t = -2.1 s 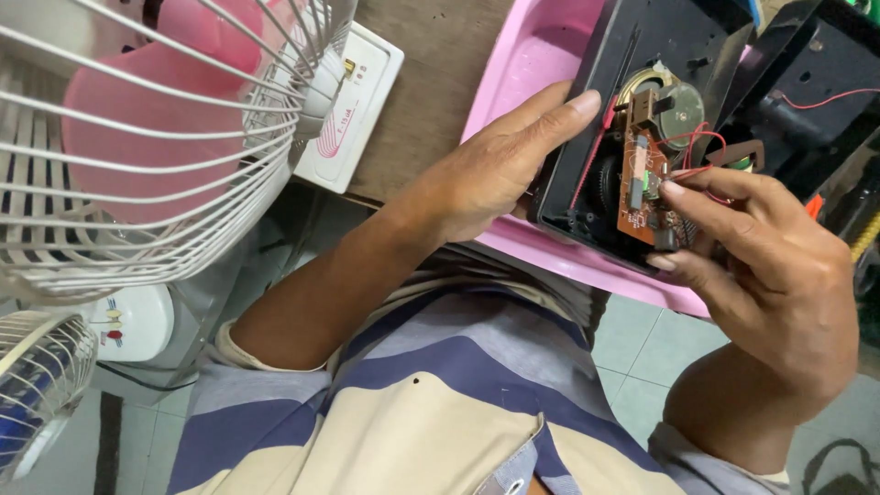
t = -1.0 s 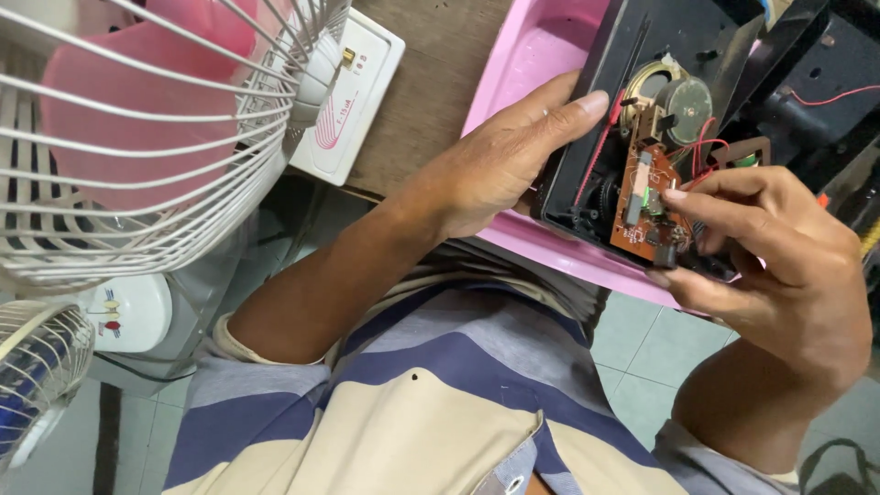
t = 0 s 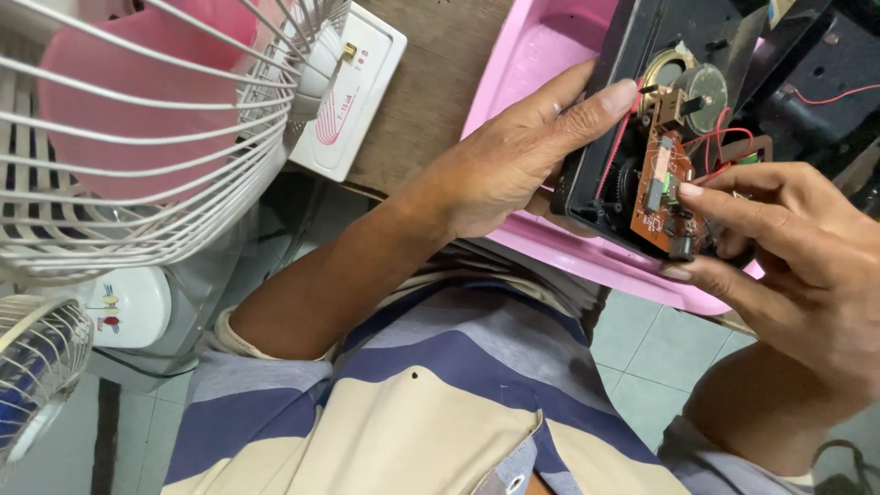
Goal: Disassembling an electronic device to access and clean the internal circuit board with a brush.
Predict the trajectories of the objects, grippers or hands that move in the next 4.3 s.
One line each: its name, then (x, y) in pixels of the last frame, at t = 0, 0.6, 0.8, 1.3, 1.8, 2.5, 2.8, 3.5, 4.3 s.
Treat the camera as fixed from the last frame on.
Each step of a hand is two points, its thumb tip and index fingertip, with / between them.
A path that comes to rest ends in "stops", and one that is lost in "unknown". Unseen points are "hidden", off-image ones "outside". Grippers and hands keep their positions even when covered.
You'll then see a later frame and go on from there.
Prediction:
brown and green circuit board: (665, 186) (665, 187) (665, 186) (658, 194) (652, 192) (651, 192) (646, 191) (652, 189) (660, 190)
black case half with speaker: (663, 113) (669, 114) (668, 113) (665, 115) (665, 112) (677, 101) (670, 99) (676, 95) (692, 93)
left hand: (624, 90)/(663, 67) (628, 96)/(662, 64) (627, 99)/(663, 65) (624, 106)/(658, 65) (624, 113)/(656, 74) (638, 157)/(641, 84) (628, 190)/(614, 93) (644, 183)/(626, 86) (659, 171)/(640, 97)
right hand: (678, 271)/(692, 183) (672, 277)/(691, 194) (674, 282)/(688, 194) (661, 274)/(680, 202) (656, 271)/(668, 200) (641, 265)/(689, 181) (640, 280)/(700, 189) (686, 248)/(698, 212) (688, 253)/(697, 226)

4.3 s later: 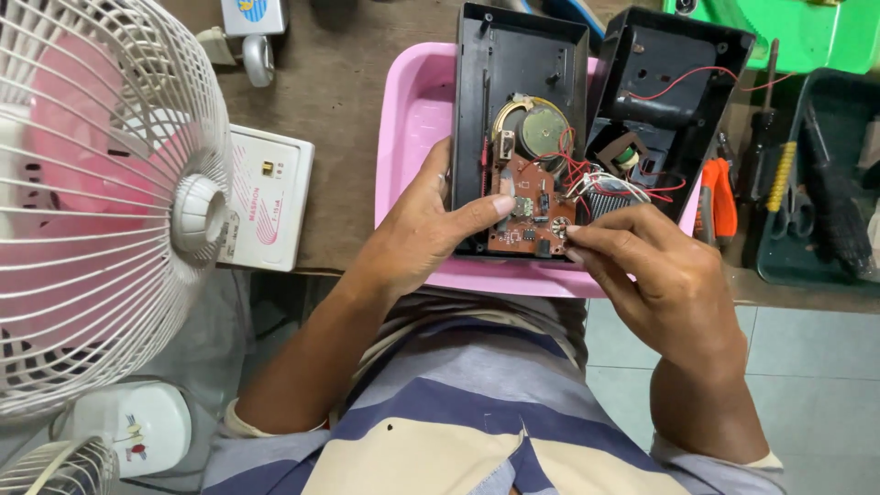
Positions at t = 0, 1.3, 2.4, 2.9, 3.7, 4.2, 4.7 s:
brown and green circuit board: (531, 209) (522, 210) (518, 205) (509, 191) (503, 111) (510, 130) (520, 145)
black case half with speaker: (520, 131) (516, 127) (518, 125) (505, 105) (479, 9) (500, 32) (507, 49)
black case half with transformer: (660, 121) (660, 121) (660, 121) (660, 121) (679, 74) (654, 95) (667, 93)
left hand: (509, 198)/(493, 141) (512, 206)/(482, 154) (510, 191)/(486, 147) (502, 179)/(465, 110) (477, 101)/(452, 28) (498, 118)/(467, 33) (504, 131)/(476, 53)
right hand: (577, 253)/(574, 229) (566, 256)/(571, 227) (645, 447)/(645, 417) (754, 142)/(771, 125) (754, 66)/(751, 81) (723, 88)/(721, 95) (723, 198)/(714, 207)

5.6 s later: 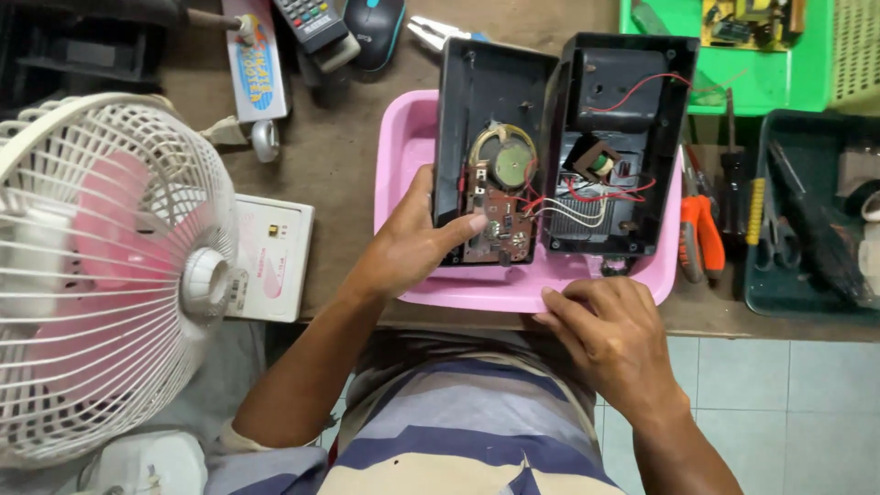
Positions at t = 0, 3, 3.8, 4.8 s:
left hand: (484, 215)/(463, 170) (312, 328)/(309, 328) (467, 204)/(473, 173) (465, 205)/(465, 179)
right hand: (539, 315)/(550, 296) (590, 306)/(594, 301) (512, 226)/(518, 210) (509, 206)/(512, 155)

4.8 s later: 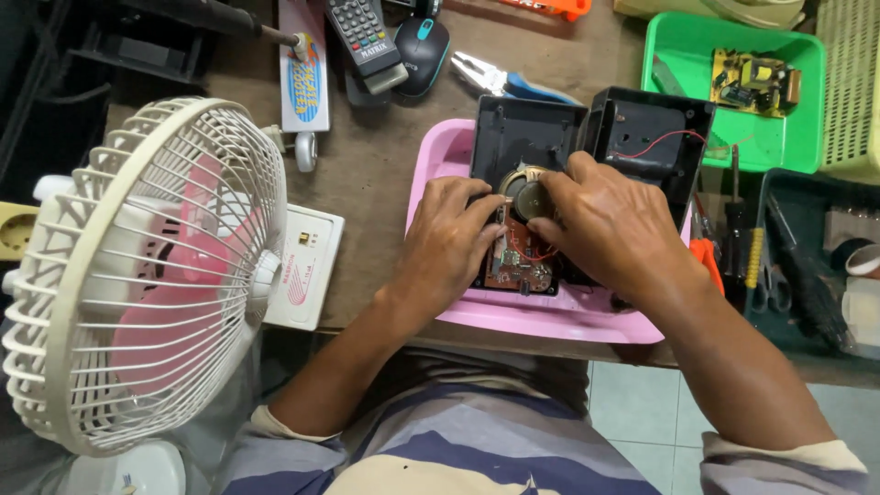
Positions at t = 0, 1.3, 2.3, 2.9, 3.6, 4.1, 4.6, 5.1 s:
brown and green circuit board: (520, 257) (524, 252) (530, 256) (563, 253) (630, 206) (629, 208) (644, 204) (627, 205)
left hand: (501, 226)/(503, 202) (498, 224)/(507, 194) (502, 219)/(509, 197) (536, 212)/(527, 201) (583, 183)/(590, 148) (575, 188)/(587, 155) (484, 248)/(488, 262) (559, 254)/(540, 177)
right hand: (541, 231)/(548, 184) (575, 308)/(578, 296) (554, 292)/(566, 275) (588, 286)/(603, 269) (658, 243)/(649, 263) (658, 243)/(652, 262) (670, 246)/(661, 264) (654, 244)/(651, 262)

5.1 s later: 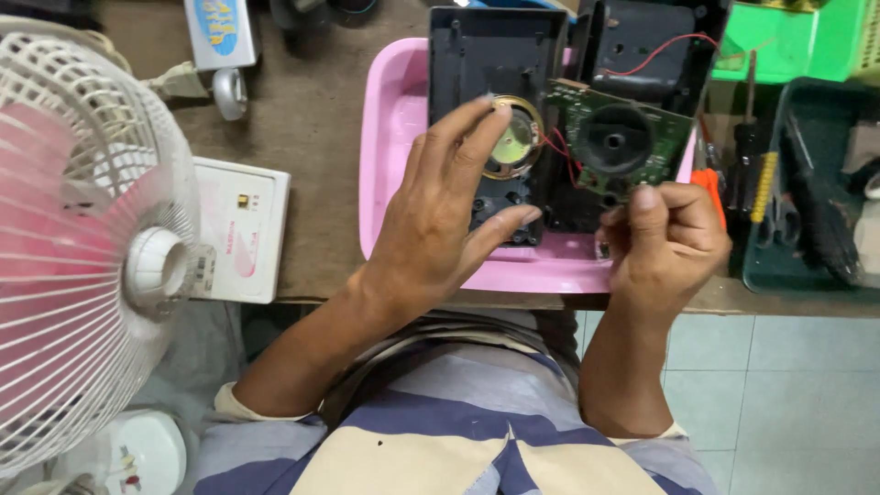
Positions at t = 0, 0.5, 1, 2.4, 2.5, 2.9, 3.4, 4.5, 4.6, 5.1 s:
brown and green circuit board: (616, 140) (558, 166) (551, 79) (514, 122) (518, 115) (485, 90) (484, 83) (504, 65) (506, 60) (513, 63)
black case half with speaker: (495, 124) (495, 124) (495, 124) (495, 124) (495, 124) (471, 125) (466, 106) (464, 107) (460, 108) (457, 110)
black case half with transformer: (646, 89) (646, 89) (646, 89) (637, 116) (636, 112) (617, 87) (604, 66) (612, 75) stops
left hand: (534, 206)/(504, 113) (542, 189)/(558, 112) (534, 128)/(506, 65) (515, 152)/(503, 76) (517, 146)/(502, 71) (491, 115)/(463, 49) (492, 107)/(461, 39) (504, 97)/(474, 11) (508, 93)/(473, 5) (500, 105)/(465, 3)
right hand: (647, 186)/(643, 208) (601, 203)/(599, 211) (820, 145)/(814, 127) (684, 129)/(695, 106) (689, 122)/(689, 103) (686, 91)/(687, 75) (674, 56)/(671, 48) (689, 282)/(697, 283) (665, 295)/(673, 289) (672, 278)/(682, 274)

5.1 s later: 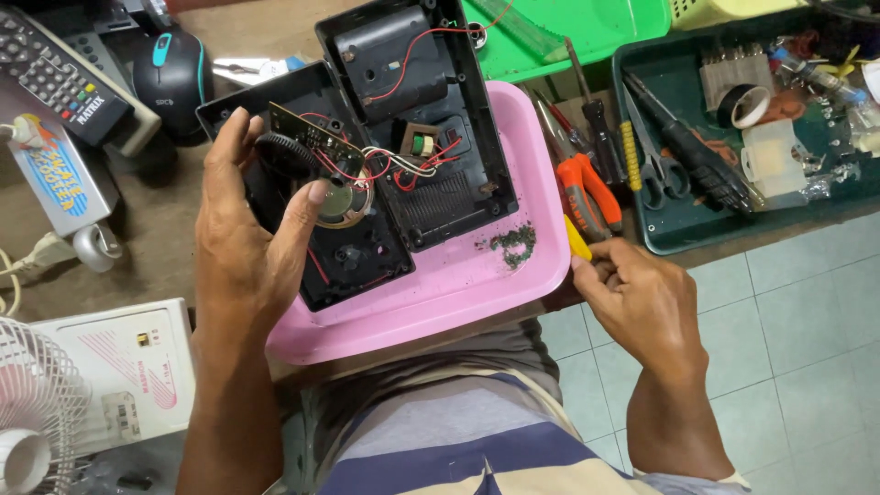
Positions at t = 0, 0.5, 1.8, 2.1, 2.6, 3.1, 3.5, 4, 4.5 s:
brown and green circuit board: (314, 146) (313, 143) (300, 120) (292, 139) (280, 120) (287, 96) (278, 105) stops
black case half with transformer: (418, 121) (418, 121) (443, 113) (480, 121) (471, 105) (430, 87) stops
pink plastic tray: (401, 227) (401, 227) (401, 227) (401, 227) (401, 227) (401, 227) (407, 248) (389, 262) (383, 260)
yellow-handled brush: (576, 239) hidden hidden hidden hidden hidden hidden (551, 195) (551, 195)
left hand: (317, 187)/(238, 115) (311, 229)/(230, 165) (357, 182)/(261, 101) (352, 202)/(259, 128) (346, 201)/(247, 141) (354, 225)/(235, 153) (265, 246)/(210, 215) (237, 259)/(204, 230) (235, 262)/(199, 231)
right hand: (579, 266)/(591, 258) (599, 226)/(601, 213) (518, 78)/(519, 59) (565, 132)/(569, 98) (552, 130)/(560, 98) (557, 15)/(536, 9) (571, 135)/(559, 121) (547, 158)/(535, 149) (564, 136)/(559, 125)

